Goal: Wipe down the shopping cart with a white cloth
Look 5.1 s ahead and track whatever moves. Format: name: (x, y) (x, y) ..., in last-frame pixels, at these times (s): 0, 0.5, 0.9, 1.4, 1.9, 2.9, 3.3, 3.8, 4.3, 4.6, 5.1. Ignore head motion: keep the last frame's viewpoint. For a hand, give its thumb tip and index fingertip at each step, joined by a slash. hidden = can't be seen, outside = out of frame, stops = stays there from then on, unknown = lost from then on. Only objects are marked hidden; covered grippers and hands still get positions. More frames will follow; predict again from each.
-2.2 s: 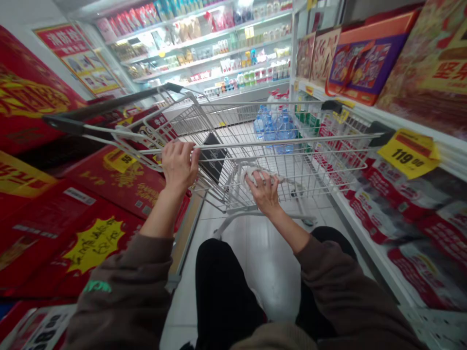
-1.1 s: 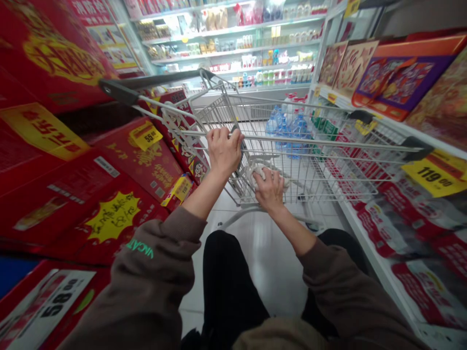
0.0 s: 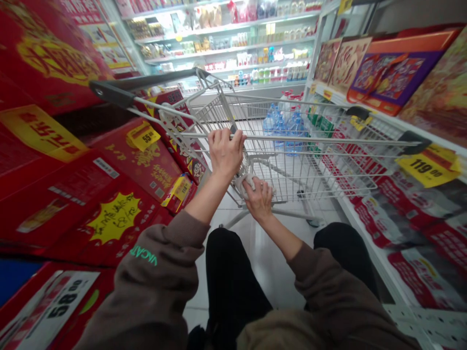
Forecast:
white cloth: (250, 184) (279, 181) (283, 184) (293, 182) (288, 181) (327, 179) (333, 179) (320, 176) (337, 175) (346, 179) (347, 181)
metal wire shopping cart: (266, 144) (273, 147) (275, 147) (280, 146) (278, 144) (275, 144) (276, 142) (280, 140) (281, 140) (285, 141) (286, 141)
left hand: (245, 137)/(243, 138) (248, 136)/(246, 135) (248, 135)/(244, 135) (248, 136)/(246, 133) (263, 149)/(248, 132) (271, 178)/(270, 163) (264, 173)/(264, 161) (297, 175)/(299, 163) (295, 175)/(293, 168) (295, 179)/(296, 167) (308, 184)/(314, 170)
right hand: (249, 196)/(243, 181) (272, 191)/(276, 177) (277, 191)/(277, 179) (288, 188)/(289, 177) (286, 189)/(284, 177) (319, 180)/(323, 174) (321, 182)/(326, 175) (315, 178)/(319, 169) (330, 179)/(333, 172) (334, 181)/(338, 175) (345, 184)/(350, 176)

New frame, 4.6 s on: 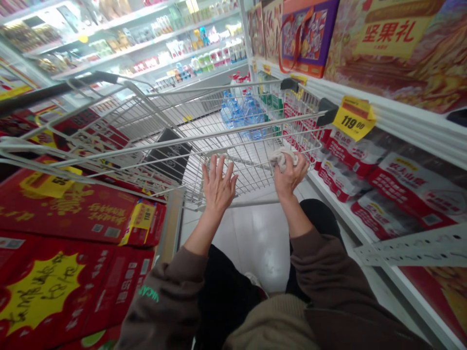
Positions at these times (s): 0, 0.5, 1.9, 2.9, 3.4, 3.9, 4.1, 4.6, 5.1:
white cloth: (287, 158) (290, 160) (313, 154) (311, 151) (318, 144) (309, 168) (308, 165) stops
metal wire shopping cart: (212, 140) (211, 140) (223, 136) (228, 136) (223, 136) stops
left hand: (237, 176)/(236, 163) (251, 177)/(252, 161) (279, 142)/(280, 117) (265, 133)/(260, 116) (261, 132)/(254, 117) (262, 134)/(255, 116) (262, 134)/(254, 116) (263, 135)/(254, 115) (273, 142)/(267, 120)
right hand: (278, 164)/(280, 156) (290, 164)/(292, 154) (310, 161)/(317, 151) (305, 159)/(316, 148) (313, 153)/(324, 143) (308, 163)/(318, 155) (307, 165)/(318, 161) (303, 167)/(313, 162) (299, 168)/(310, 162)

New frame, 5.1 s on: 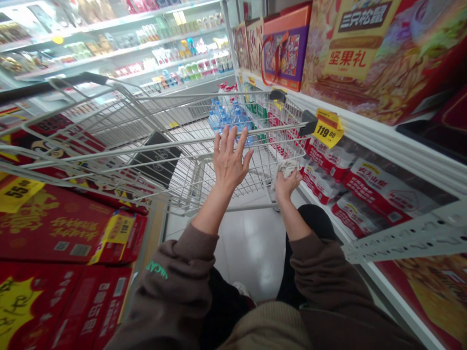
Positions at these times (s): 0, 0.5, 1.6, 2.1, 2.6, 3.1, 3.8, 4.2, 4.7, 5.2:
white cloth: (287, 172) (281, 176) (273, 175) (270, 172) (260, 179) (258, 181) (246, 180) (242, 180) (236, 187) (227, 191)
metal wire shopping cart: (204, 146) (205, 146) (203, 149) (201, 150) (199, 151) (200, 151) (196, 152) (194, 153) (193, 156) (192, 157)
left hand: (253, 151)/(247, 130) (220, 142)/(224, 127) (206, 146)/(198, 131) (208, 148)/(201, 136) (209, 148)/(202, 136) (176, 147)/(177, 138) (180, 149)/(183, 138) (180, 149)/(183, 139) (182, 152)/(185, 140) (186, 154)/(189, 140)
right hand: (282, 174)/(292, 169) (278, 176)/(286, 170) (271, 179)/(276, 170) (265, 179)/(271, 169) (261, 182)/(263, 172) (259, 183)/(259, 175) (247, 185)/(245, 177) (242, 185)/(242, 178) (238, 188)/(234, 184) (229, 194)/(225, 190)

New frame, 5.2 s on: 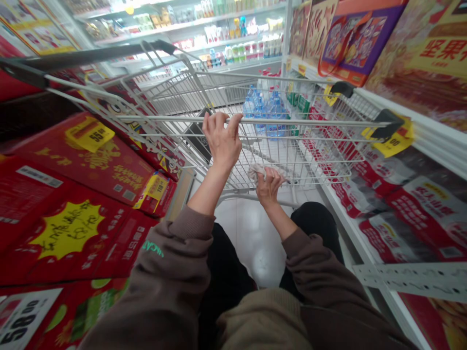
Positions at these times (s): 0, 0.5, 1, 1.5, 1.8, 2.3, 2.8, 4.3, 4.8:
white cloth: (260, 175) (255, 179) (252, 174) (249, 180) (239, 172) (233, 172) (231, 175) (221, 185) (207, 186)
metal wire shopping cart: (244, 133) (244, 134) (244, 131) (237, 133) (236, 132) (232, 133) (229, 132) (217, 135) (222, 135)
left hand: (240, 128)/(245, 115) (238, 126)/(241, 115) (216, 120)/(221, 113) (218, 121)/(223, 119) (204, 118)/(206, 119) (208, 118)/(209, 119) (210, 132)/(209, 113) (186, 129)/(194, 113) (190, 129)/(195, 113)
right hand: (261, 178)/(258, 174) (253, 182)/(249, 176) (248, 178)/(242, 174) (247, 185)/(241, 180) (239, 180)/(233, 174) (231, 177)/(224, 171) (230, 182)/(224, 178) (214, 190)/(212, 187) (206, 194)/(199, 188)

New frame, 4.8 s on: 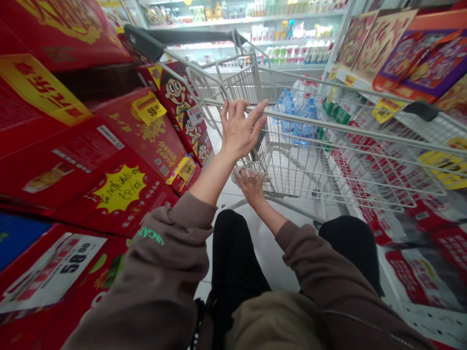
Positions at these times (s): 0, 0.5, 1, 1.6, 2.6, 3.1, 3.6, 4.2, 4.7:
white cloth: (244, 176) (250, 172) (262, 171) (278, 184) (301, 190) (321, 192) (370, 193) (383, 195) (361, 199)
metal wire shopping cart: (292, 128) (292, 128) (296, 129) (299, 131) (296, 129) (300, 129) (297, 128) (301, 128) (301, 129)
right hand: (241, 183)/(235, 176) (251, 180)/(244, 174) (262, 180)/(255, 174) (276, 186)/(271, 185) (303, 192)/(294, 189) (316, 198)/(309, 190) (363, 193)/(372, 191) (378, 197)/(383, 194) (358, 194)/(368, 195)

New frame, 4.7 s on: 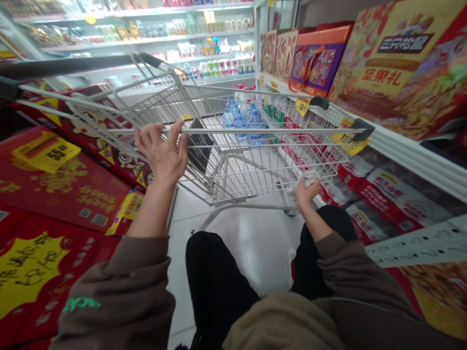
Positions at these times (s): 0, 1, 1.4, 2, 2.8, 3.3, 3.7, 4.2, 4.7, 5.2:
white cloth: (306, 183) (322, 178) (286, 185) (239, 198) (221, 212) (228, 203) (239, 198) (255, 174) (231, 131) (318, 128)
right hand: (303, 180)/(310, 178) (317, 180)/(327, 177) (280, 184)/(285, 175) (237, 203)/(232, 200) (224, 214)/(219, 212) (225, 208)/(222, 206) (240, 199)/(236, 197) (258, 177)/(255, 171) (243, 148)/(229, 130) (305, 135)/(312, 127)

